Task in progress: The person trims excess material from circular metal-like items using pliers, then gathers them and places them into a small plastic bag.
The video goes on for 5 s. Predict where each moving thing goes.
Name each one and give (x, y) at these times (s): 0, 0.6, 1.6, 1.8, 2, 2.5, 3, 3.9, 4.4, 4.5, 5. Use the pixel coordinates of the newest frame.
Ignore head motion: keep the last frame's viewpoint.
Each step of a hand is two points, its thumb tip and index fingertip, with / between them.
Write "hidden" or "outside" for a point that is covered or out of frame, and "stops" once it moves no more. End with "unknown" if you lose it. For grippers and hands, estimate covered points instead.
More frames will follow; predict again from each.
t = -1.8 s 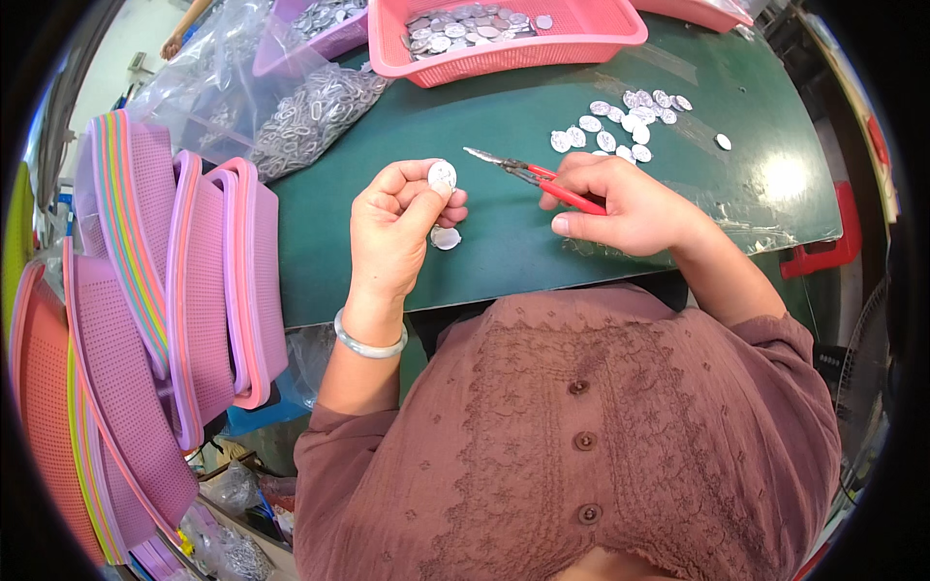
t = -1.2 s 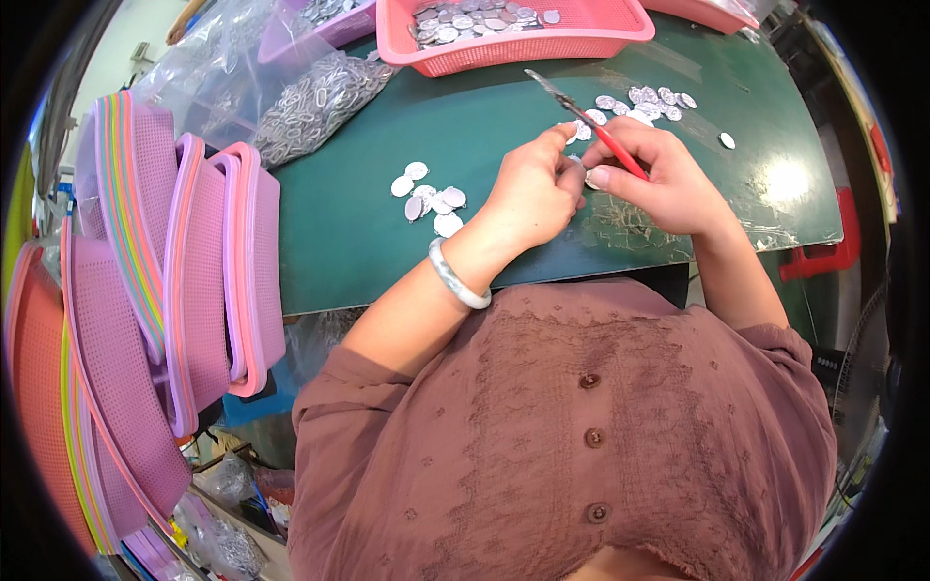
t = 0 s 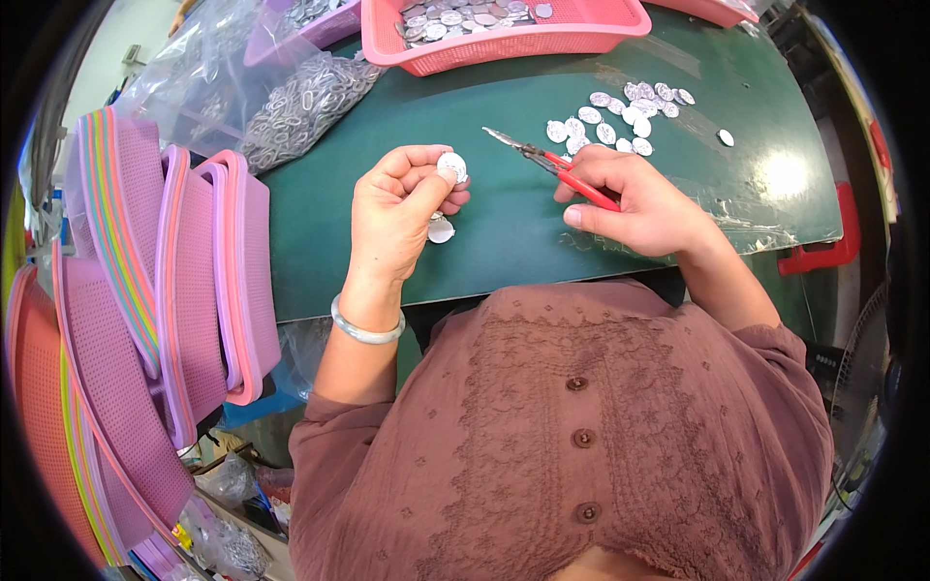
red-handled pliers: (554, 166) (538, 182) (535, 188) (535, 188) (536, 191) (535, 197) (535, 193) (536, 196) (533, 194) (536, 185) (537, 173)
silver oval medallion: (452, 167) (460, 171) (463, 178) (463, 178) (463, 180) (462, 183) (457, 180) (461, 183) (460, 183) (448, 176) (416, 175)
left hand: (447, 169)/(448, 155) (465, 165)/(470, 160) (469, 170)/(478, 177) (469, 168)/(479, 184) (471, 171)/(479, 180) (471, 174)/(477, 180) (465, 171)/(474, 178) (470, 175)/(477, 181) (464, 175)/(474, 175) (452, 172)/(466, 165) (385, 164)/(426, 152)
right hand: (573, 221)/(573, 205) (563, 233)/(573, 213) (557, 230)/(582, 223) (557, 230)/(579, 224) (558, 228)/(576, 223) (552, 233)/(565, 229) (552, 238)/(566, 230) (552, 232)/(567, 229) (551, 232)/(563, 234) (550, 227)/(562, 227) (553, 221)/(565, 223)

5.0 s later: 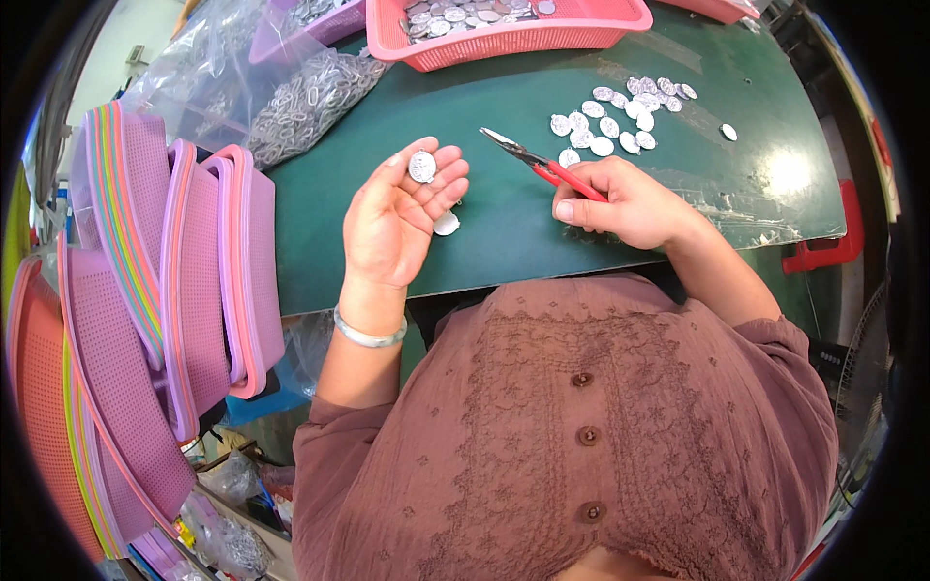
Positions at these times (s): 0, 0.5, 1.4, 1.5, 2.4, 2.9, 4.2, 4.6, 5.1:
silver oval medallion: (409, 165) (409, 165) (467, 155) (468, 156) (470, 159) (470, 162) hidden hidden hidden
silver oval medallion: hidden (448, 194) (448, 194) (448, 194) (448, 194) (448, 194) (448, 194) (449, 187) (456, 156)
left hand: (390, 156)/(431, 145) (396, 171)/(393, 158) (473, 153)/(473, 144) (474, 156)/(474, 146) (478, 156)/(479, 152) (475, 164)/(478, 152) (394, 154)/(400, 160) (439, 189)/(437, 175) (461, 154)/(471, 154)

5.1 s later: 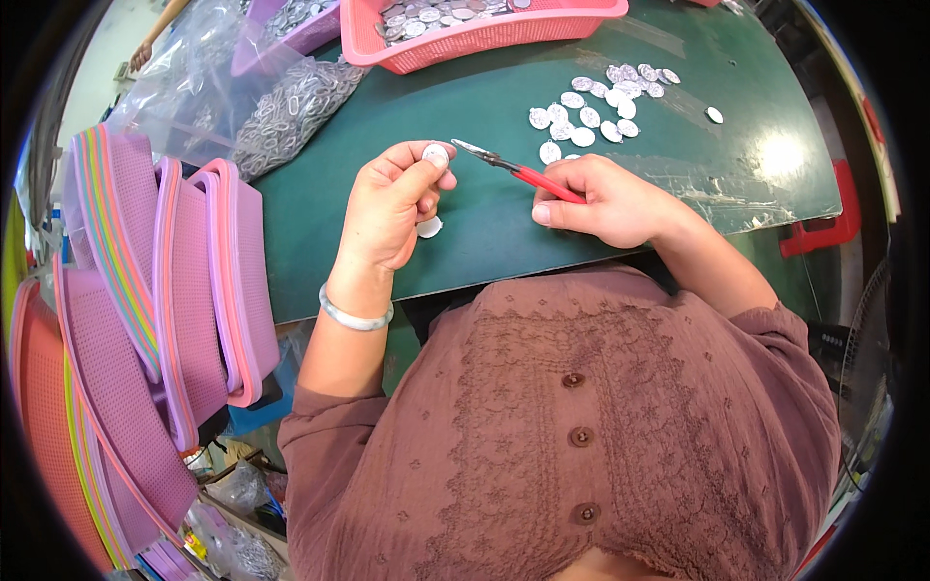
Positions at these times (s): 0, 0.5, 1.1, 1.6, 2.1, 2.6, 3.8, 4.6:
silver oval medallion: (419, 203) (419, 203) (419, 203) (419, 203) (419, 203) (421, 200) (444, 169) (443, 169)
left hand: (439, 154)/(450, 154) (455, 161)/(461, 164) (454, 164)/(462, 167) (433, 162)/(445, 159) (382, 182)/(388, 180) (416, 203)/(414, 198) (452, 169)/(458, 168) (450, 169)/(460, 165)

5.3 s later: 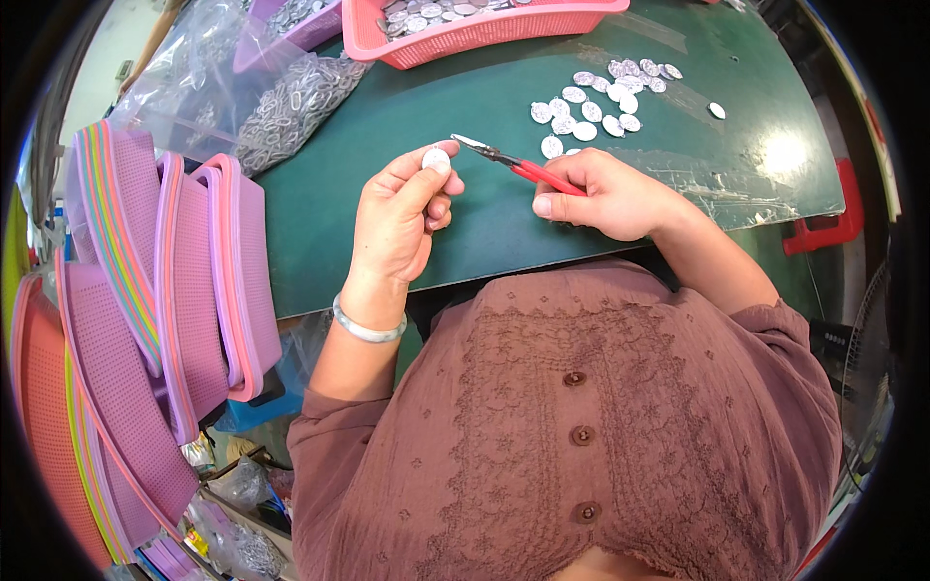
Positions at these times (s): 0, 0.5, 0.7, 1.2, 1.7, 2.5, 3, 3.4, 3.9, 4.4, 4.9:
silver oval medallion: hidden hidden hidden hidden hidden (391, 204) (376, 179) (432, 157) (418, 158) hidden hidden
left hand: (442, 160)/(454, 150) (452, 163)/(464, 154) (452, 166)/(465, 154) (451, 163)/(465, 154) (420, 167)/(437, 146) (395, 210)/(387, 189) (375, 178)/(369, 158) (426, 152)/(427, 154) (410, 155)/(415, 155) (385, 196)/(380, 171) (402, 179)/(398, 176)

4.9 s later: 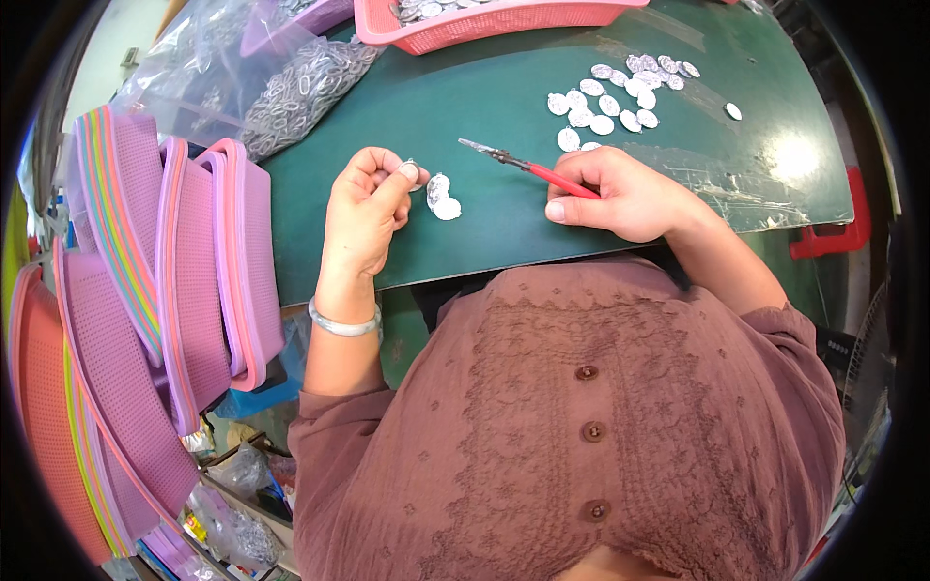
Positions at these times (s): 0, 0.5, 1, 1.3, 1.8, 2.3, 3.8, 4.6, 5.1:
silver oval medallion: (410, 171) (451, 161) (456, 160) (456, 161) (456, 164) (453, 164) (433, 144) (462, 142) (462, 145)
left hand: (413, 167)/(409, 164) (458, 154)/(456, 146) (464, 156)/(461, 148) (464, 157)/(460, 148) (465, 155)/(462, 149) (460, 157)/(460, 149) (437, 137)/(446, 128) (458, 138)/(459, 139) (460, 139)/(459, 142)

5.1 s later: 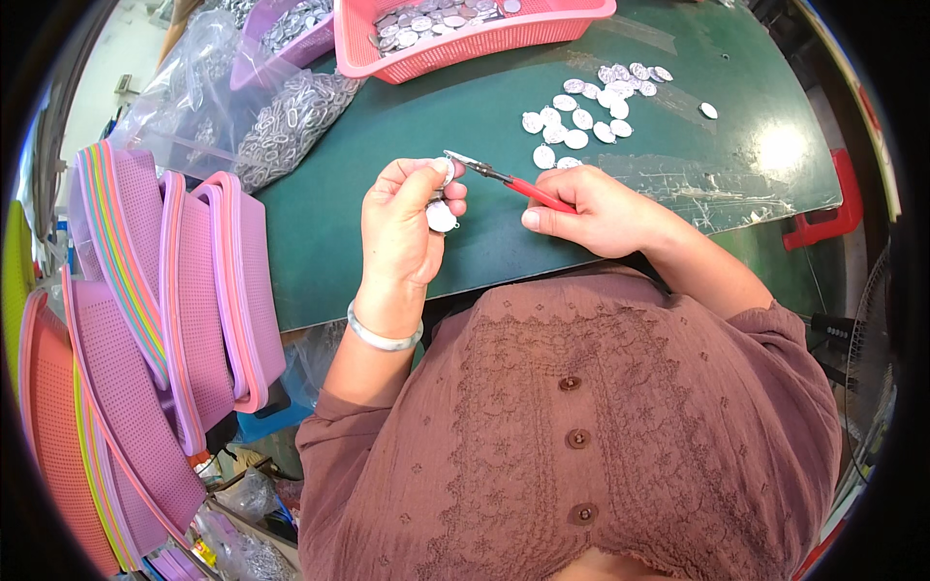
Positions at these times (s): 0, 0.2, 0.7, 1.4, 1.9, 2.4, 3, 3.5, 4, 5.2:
silver oval medallion: (431, 232) (431, 232) (431, 232) (431, 232) (431, 233) (422, 196) (431, 194) stops
left hand: (440, 165)/(439, 167) (437, 163)/(440, 167) (441, 165)/(436, 167) (360, 191)/(376, 190) (425, 236)/(430, 222) (426, 194)/(413, 173) (435, 191)/(431, 185) (437, 189)/(433, 186) (436, 189)/(433, 189) (436, 191)/(442, 192)

